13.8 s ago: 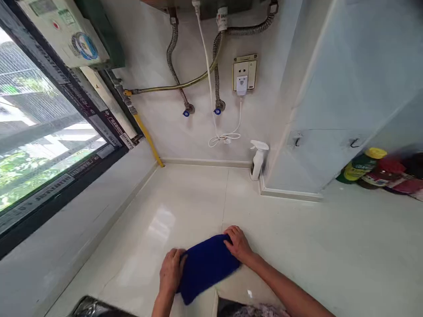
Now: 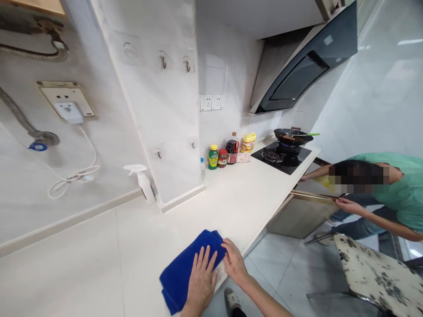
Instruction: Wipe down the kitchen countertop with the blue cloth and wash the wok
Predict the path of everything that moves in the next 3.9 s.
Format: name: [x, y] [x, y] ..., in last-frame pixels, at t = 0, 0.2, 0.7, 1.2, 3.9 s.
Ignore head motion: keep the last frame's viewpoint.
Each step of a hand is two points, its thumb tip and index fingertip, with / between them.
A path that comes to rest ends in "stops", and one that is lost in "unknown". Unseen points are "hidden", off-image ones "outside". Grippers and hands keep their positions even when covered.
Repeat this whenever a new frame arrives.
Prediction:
blue cloth: [190, 268] [185, 268] [125, 284] [125, 300] [122, 229]
left hand: [212, 268]/[218, 251] [203, 272]/[209, 255] [149, 284]/[146, 266] [162, 296]/[152, 276] [138, 223]/[138, 214]

